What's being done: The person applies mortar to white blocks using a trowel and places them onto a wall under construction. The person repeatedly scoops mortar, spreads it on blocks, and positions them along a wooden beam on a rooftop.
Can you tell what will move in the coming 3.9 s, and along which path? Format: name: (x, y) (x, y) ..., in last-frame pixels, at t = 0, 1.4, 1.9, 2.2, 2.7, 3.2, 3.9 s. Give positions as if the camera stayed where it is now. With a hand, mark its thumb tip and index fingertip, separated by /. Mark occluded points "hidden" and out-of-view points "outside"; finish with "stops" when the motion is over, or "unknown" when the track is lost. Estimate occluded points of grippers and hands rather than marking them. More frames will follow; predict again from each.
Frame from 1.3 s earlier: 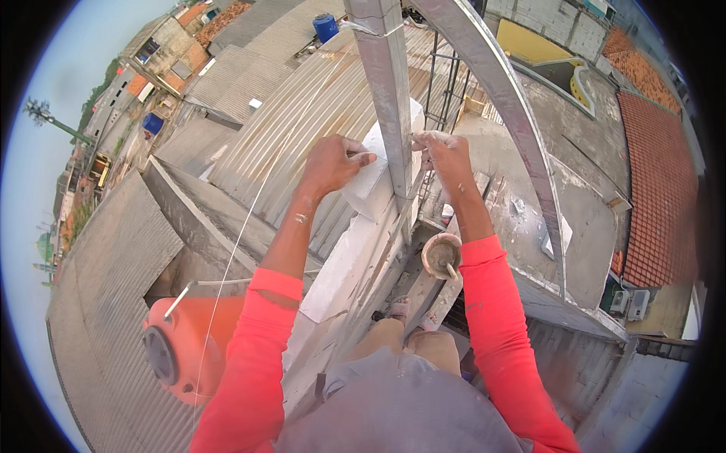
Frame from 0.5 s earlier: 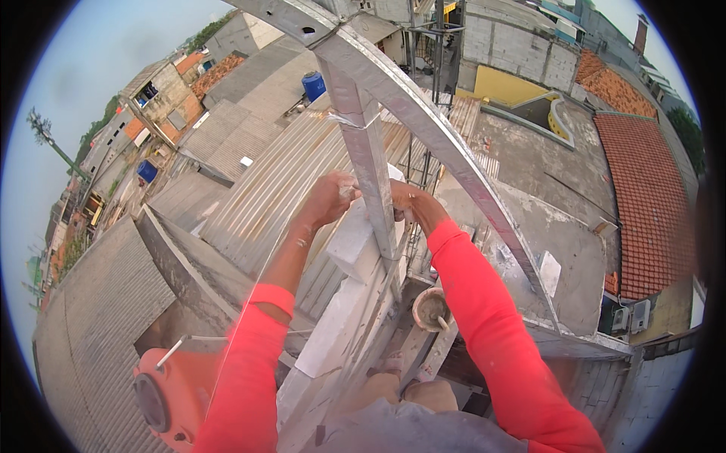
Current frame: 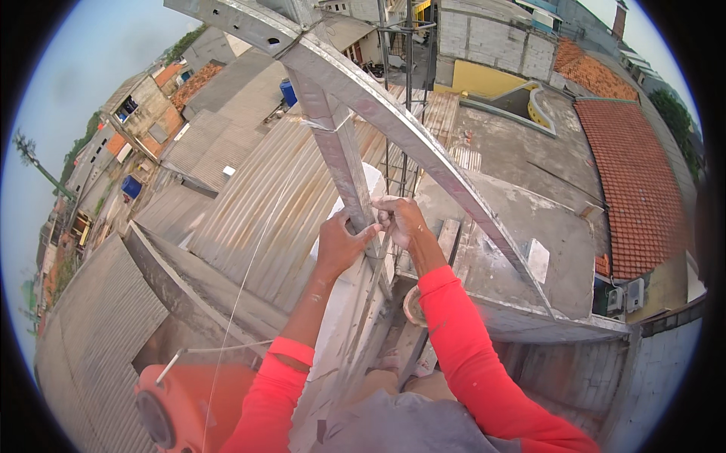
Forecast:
left hand: (377, 230)/(363, 215) (363, 228)/(354, 218) (372, 232)/(360, 214) (368, 227)/(360, 217) (357, 225)/(344, 201) (325, 252)/(312, 239) (291, 349)/(288, 356)
right hand: (377, 204)/(376, 206) (346, 247)/(364, 232) (403, 205)/(393, 201) (405, 204)/(390, 203) (438, 238)/(412, 248) (461, 372)/(458, 376) (450, 356)/(450, 360)

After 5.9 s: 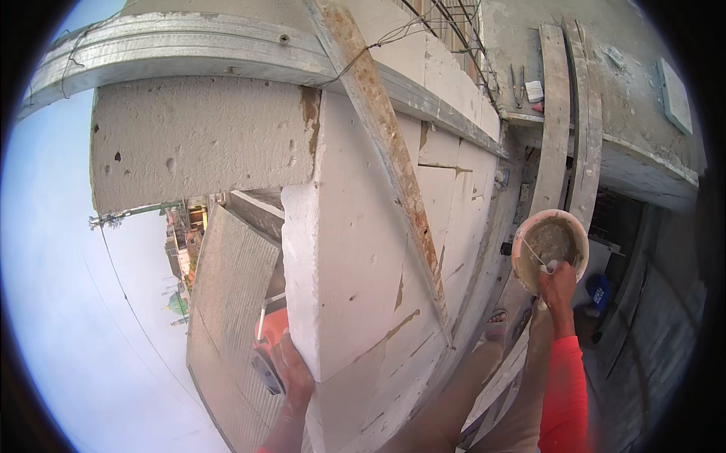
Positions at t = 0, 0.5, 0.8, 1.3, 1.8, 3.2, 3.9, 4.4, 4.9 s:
pink mortar bucket: (550, 249) (508, 337) (495, 357) (490, 388) (509, 352) (518, 317) (496, 363) (458, 414) (423, 417)
trowel with wooden handle: (547, 267) (483, 373) (463, 392) (459, 414) (487, 368) (519, 335) (506, 379) (448, 445) outside
left hand: (295, 334)/(297, 338) (307, 321)/(318, 318) (312, 319)/(321, 316) (301, 309)/(311, 313) (284, 311)/(297, 290) (492, 320)/(478, 301) (484, 363)/(481, 357) (437, 407)/(438, 400) (415, 412)/(417, 404)
right hand: (546, 273)/(549, 272) (500, 338)/(504, 339) (484, 358)/(487, 360) (470, 388)/(469, 393) (489, 360)/(495, 359) (523, 334)/(529, 335) (530, 368)/(532, 364) (482, 441)/(495, 437) outside/(429, 450)

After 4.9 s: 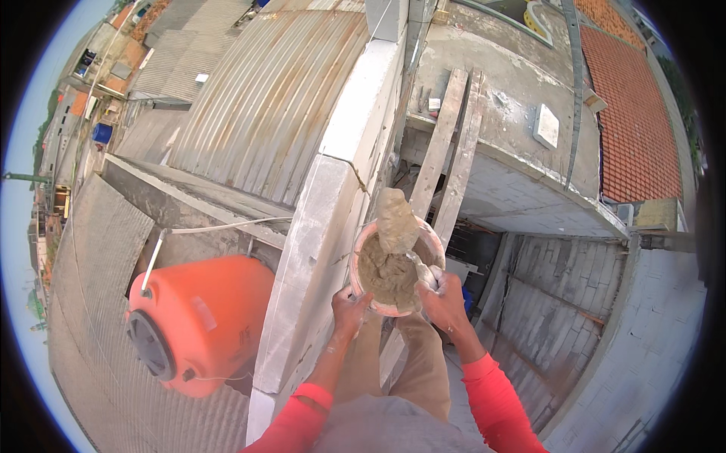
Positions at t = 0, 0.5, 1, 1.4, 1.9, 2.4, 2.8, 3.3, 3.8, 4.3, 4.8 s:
pink mortar bucket: (396, 266) (379, 297) (381, 302) (395, 283) (409, 283) (385, 298) (368, 321) (378, 304) (388, 296) (385, 307) (379, 322)
trowel with wooden handle: (405, 238) (380, 86) (357, 189) (422, 288) (402, 307) (365, 191) (331, 243) (326, 306) (393, 327) (393, 281) (305, 287)
left hand: (369, 296)/(368, 288) (356, 330)/(355, 324) (361, 334)/(360, 329) (367, 316)/(364, 311) (383, 313)/(375, 317) (363, 330)/(361, 322) (357, 343)/(355, 341) (361, 338)/(357, 334) (371, 328)/(363, 323) (364, 337)/(361, 336) (363, 356)/(361, 350)
right hand: (419, 284)/(421, 288) (382, 86)/(378, 96) (364, 198)/(360, 212) (456, 311)/(461, 304) (422, 337)/(429, 331) (378, 215)/(373, 230) (338, 247)/(329, 260) (353, 329)/(350, 340) (417, 345)/(422, 336) (432, 310)/(442, 298) (338, 268)/(328, 265)

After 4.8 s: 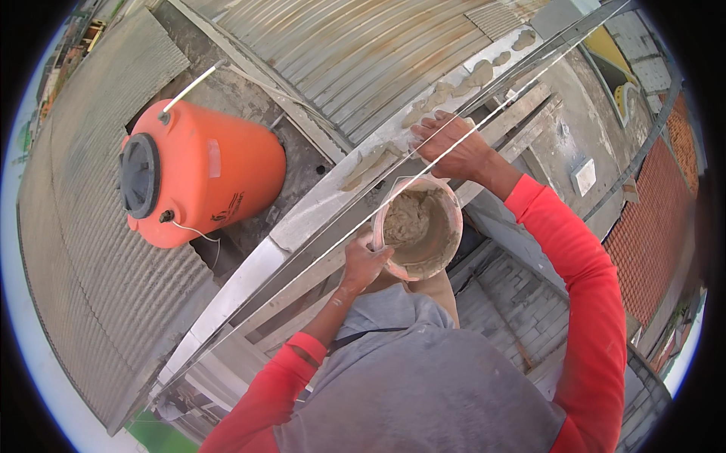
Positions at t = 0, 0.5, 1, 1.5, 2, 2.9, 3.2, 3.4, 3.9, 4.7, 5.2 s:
pink mortar bucket: (416, 226) (430, 217) (459, 206) (438, 199) (400, 226) (416, 222) (418, 222) (426, 217) (465, 196) (432, 207) (393, 227)
trowel with wooden handle: (391, 156) (472, 195) (454, 223) (551, 79) (576, 25) (566, 61) (553, 38) (577, 85) (492, 197) (551, 78) (581, 36)
left hand: (386, 251)/(385, 245) (403, 238)/(395, 238) (427, 223)/(418, 224) (403, 220)/(404, 212) (372, 245)/(369, 242) (389, 242)/(385, 237) (393, 238)/(387, 232) (399, 236)/(393, 231) (440, 208)/(433, 206) (398, 224)/(396, 221) (369, 245)/(364, 239)
right hand: (432, 155)/(425, 148) (508, 220)/(512, 215) (466, 255)/(470, 256) (567, 109)/(573, 104) (595, 46)/(599, 47) (589, 88)/(592, 89) (563, 74)/(565, 67) (577, 122)/(583, 118) (492, 229)/(497, 227) (570, 108)/(574, 102) (596, 54)/(599, 65)

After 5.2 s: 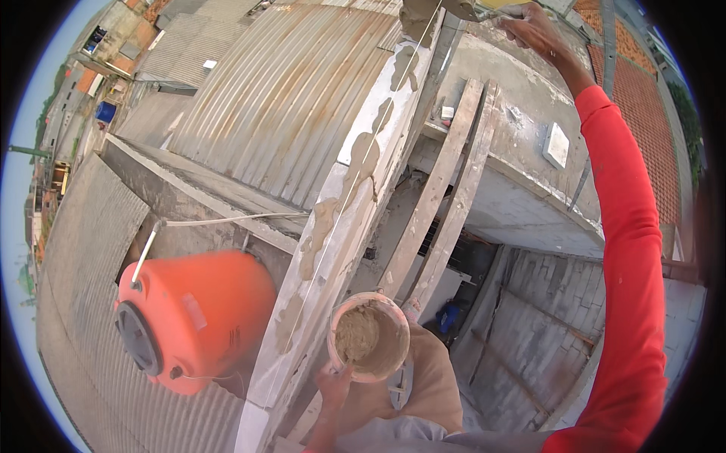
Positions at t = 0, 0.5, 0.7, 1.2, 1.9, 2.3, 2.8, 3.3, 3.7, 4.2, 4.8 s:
pink mortar bucket: (369, 337) (383, 323) (384, 325) (370, 336) (368, 349) (371, 338) (382, 331) (379, 345) (382, 338) (383, 334) (390, 312)
trowel with wooden handle: (465, 10) (423, 94) (397, 151) (325, 318) (434, 113) (360, 264) (304, 339) (332, 279) (367, 282) (385, 255) (435, 326)
left hand: (351, 366)/(345, 360) (362, 355)/(358, 351) (365, 354)/(361, 349) (359, 358)/(351, 358) (342, 378)/(341, 371) (352, 365)/(348, 361) (356, 358)/(356, 358) (363, 365)/(357, 361) (362, 360)/(357, 356) (359, 357)/(356, 351) (368, 328)/(364, 324)
right hand: (495, 21)/(507, 32) (467, 100)/(476, 90) (444, 170)/(455, 160) (369, 352)/(378, 340) (443, 157)/(454, 151) (387, 301)/(395, 282) (347, 372)/(339, 347) (368, 306)/(359, 275) (389, 322)/(392, 301) (402, 270)/(415, 289) (434, 347)/(437, 354)

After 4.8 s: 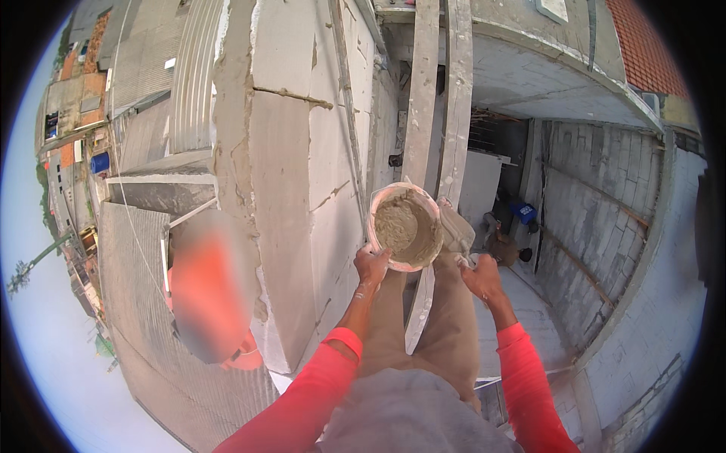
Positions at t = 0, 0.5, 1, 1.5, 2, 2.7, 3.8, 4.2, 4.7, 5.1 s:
pink mortar bucket: (405, 226) (425, 155) (422, 161) stops
trowel with wooden handle: (457, 234) (469, 229) (437, 177) (431, 182) stops
left hand: (387, 251)/(383, 247) (413, 175)/(411, 179) (413, 242)/(410, 238) (283, 341)/(240, 331) (280, 319)/(240, 315) (267, 293)/(231, 288) (326, 274)/(305, 249) (352, 289)/(335, 264) (311, 326)/(291, 304) (305, 325)/(284, 305)
right hand: (463, 261)/(470, 268) (459, 253)/(463, 257) (438, 197)/(444, 194) (477, 255)/(476, 256) (459, 364)/(453, 364) (429, 377)/(429, 372) (323, 404)/(319, 403) (313, 417)/(302, 425) (312, 417)/(296, 424) (311, 416)/(294, 423)

